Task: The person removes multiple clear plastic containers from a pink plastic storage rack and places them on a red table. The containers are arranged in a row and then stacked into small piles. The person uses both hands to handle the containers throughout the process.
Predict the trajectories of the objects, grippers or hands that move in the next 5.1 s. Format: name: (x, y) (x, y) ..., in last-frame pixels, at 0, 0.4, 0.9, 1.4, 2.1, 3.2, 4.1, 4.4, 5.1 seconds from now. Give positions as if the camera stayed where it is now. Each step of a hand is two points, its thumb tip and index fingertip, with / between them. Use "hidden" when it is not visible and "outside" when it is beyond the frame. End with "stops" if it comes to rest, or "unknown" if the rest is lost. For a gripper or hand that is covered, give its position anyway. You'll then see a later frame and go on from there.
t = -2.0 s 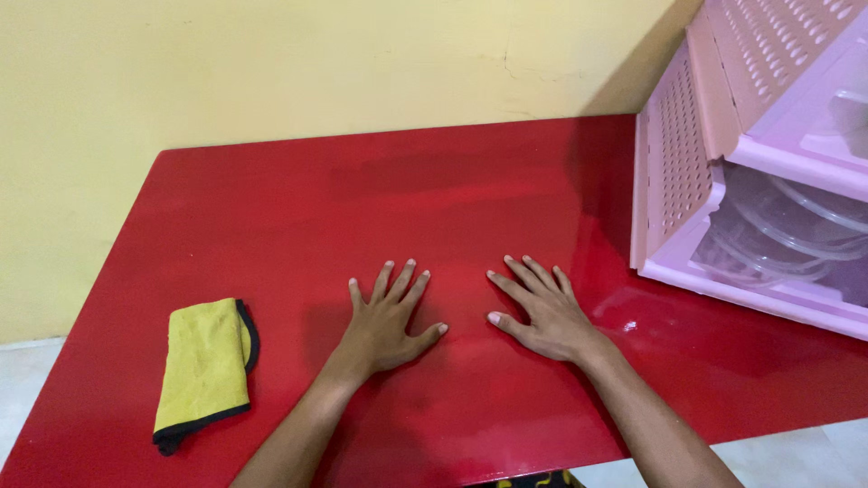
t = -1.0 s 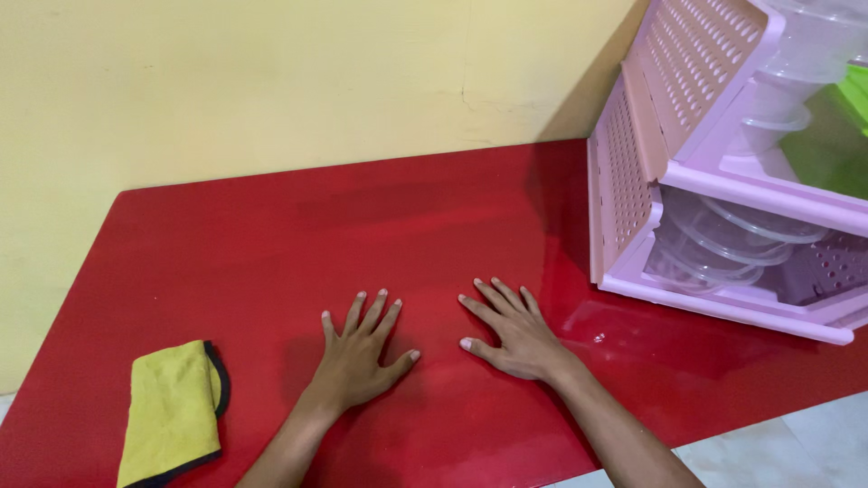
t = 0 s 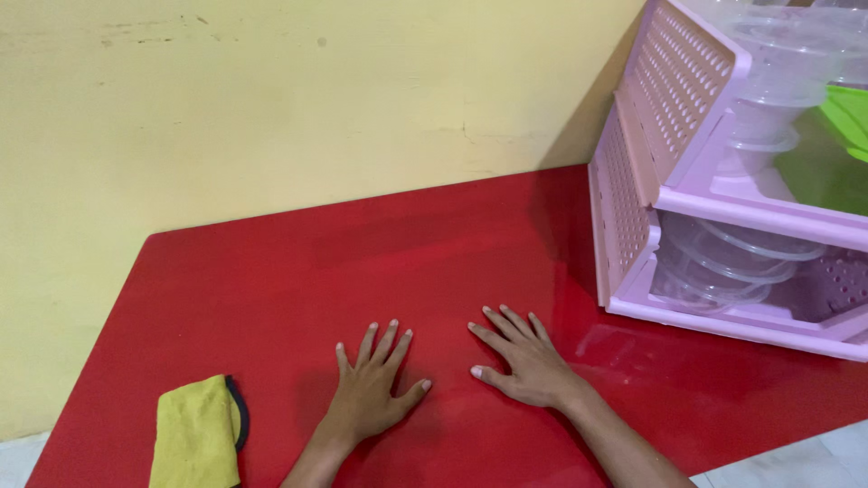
clear round plastic container: (784, 57) (784, 57) (784, 57) (784, 57) (784, 57) (784, 57) (808, 35) (841, 19) outside
left hand: (429, 387)/(405, 336) (428, 386)/(404, 330) (482, 419)/(467, 347) (583, 409)/(571, 339) (730, 333)/(721, 241) (702, 238)/(680, 149) (711, 248)/(703, 150) (711, 249)/(700, 151) (694, 244)/(680, 138)
right hand: (473, 373)/(469, 323) (474, 375)/(474, 325) (562, 417)/(564, 362) (628, 456)/(637, 387) (669, 410)/(668, 374) (806, 112)/outside (837, 69)/outside (858, 69)/outside outside

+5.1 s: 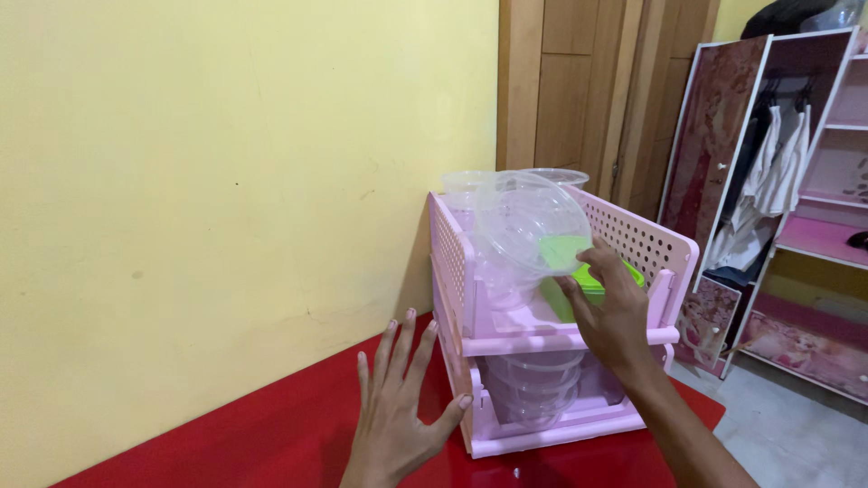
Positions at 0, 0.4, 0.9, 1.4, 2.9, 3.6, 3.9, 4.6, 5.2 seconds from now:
clear round plastic container: (532, 226) (492, 335) (380, 485) outside outside outside outside outside outside
left hand: (469, 402)/(431, 320) (448, 439)/(384, 344) outside/(370, 477) outside outside outside outside outside outside
right hand: (560, 276)/(585, 258) (543, 389)/(565, 358) outside/(461, 476) outside outside outside outside outside outside

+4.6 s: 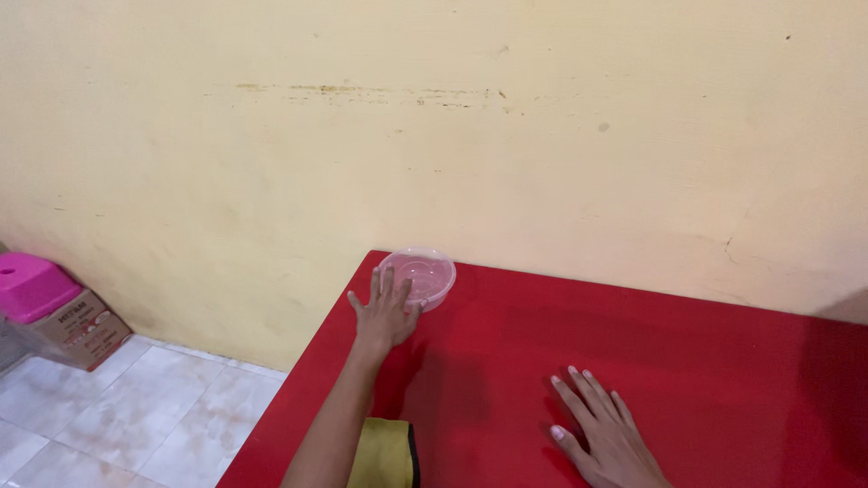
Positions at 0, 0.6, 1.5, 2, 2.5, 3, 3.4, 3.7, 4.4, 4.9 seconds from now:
left hand: (418, 304)/(406, 279) (421, 298)/(406, 271) outside/(390, 455) outside/(649, 470) outside outside outside outside outside outside
right hand: (554, 425)/(560, 374) (556, 429)/(565, 384) (575, 440)/(583, 386) outside unknown

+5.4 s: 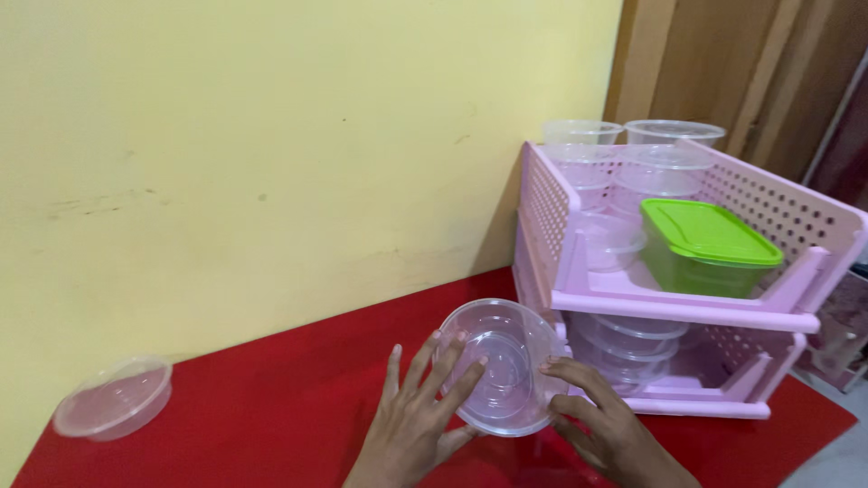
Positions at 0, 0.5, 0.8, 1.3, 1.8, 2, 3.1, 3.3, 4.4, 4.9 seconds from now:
clear round plastic container: (498, 366) (352, 438) (304, 455) (255, 451) (229, 422) (218, 413) (205, 365) (205, 361) stops
left hand: (479, 438)/(479, 361) outside/(332, 449) outside/(283, 470) outside/(236, 463) (246, 476)/(205, 431) (236, 461)/(196, 421) (214, 394)/(183, 368) (209, 391)/(175, 362) (191, 404)/(151, 376) (187, 404)/(146, 375)
right hand: (551, 427)/(553, 409) (391, 481)/(365, 431) outside/(323, 429) (296, 483)/(290, 413) (300, 470)/(292, 416) (301, 468)/(292, 417) (329, 463)/(318, 418) (336, 464)/(328, 416) (337, 459)/(334, 423) (337, 455)/(334, 421)

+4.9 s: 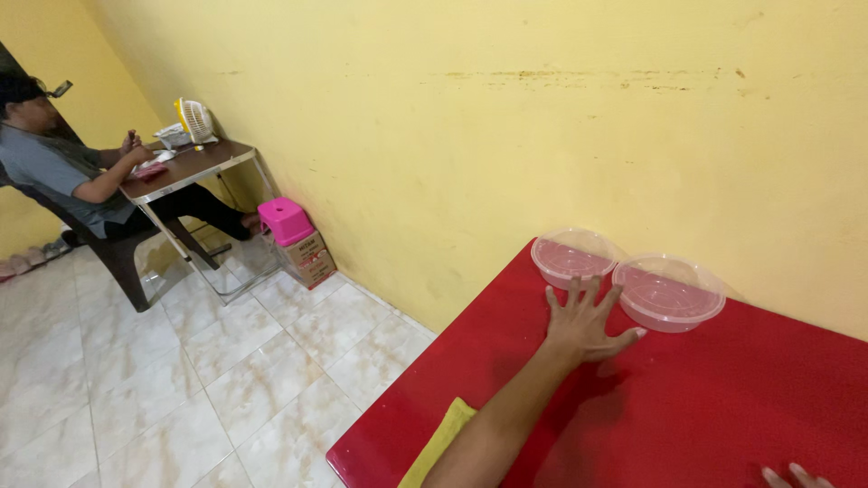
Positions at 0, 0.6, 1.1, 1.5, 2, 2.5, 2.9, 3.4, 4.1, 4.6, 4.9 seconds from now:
left hand: (645, 336)/(618, 280) (637, 324)/(601, 269) (621, 325)/(592, 273) (656, 361)/(635, 305) (739, 443)/(713, 351) outside unknown
right hand: outside/(759, 461) outside/(753, 461) outside/(755, 467) outside/(768, 473) outside unknown

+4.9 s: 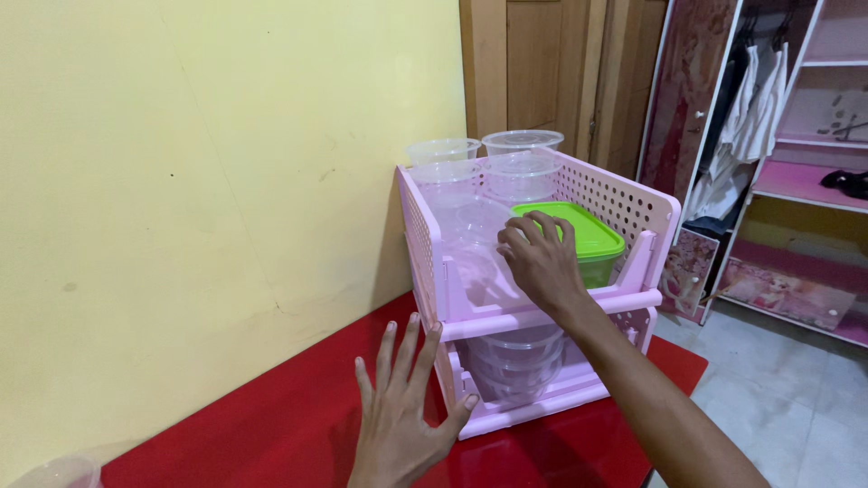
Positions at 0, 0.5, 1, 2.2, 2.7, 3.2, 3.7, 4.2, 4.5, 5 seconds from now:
clear round plastic container: (477, 237) (513, 215) (493, 352) outside outside (114, 483) (112, 476) (106, 461) (107, 453) (111, 446)
left hand: (474, 401)/(431, 321) (452, 405)/(415, 327) (364, 475)/(321, 393) outside outside outside outside outside stops
right hand: (501, 252)/(503, 240) (547, 266)/(557, 253) (546, 402)/(553, 397) outside outside outside/(151, 478) outside/(129, 487) outside/(136, 469) outside/(133, 472) outside/(154, 453)

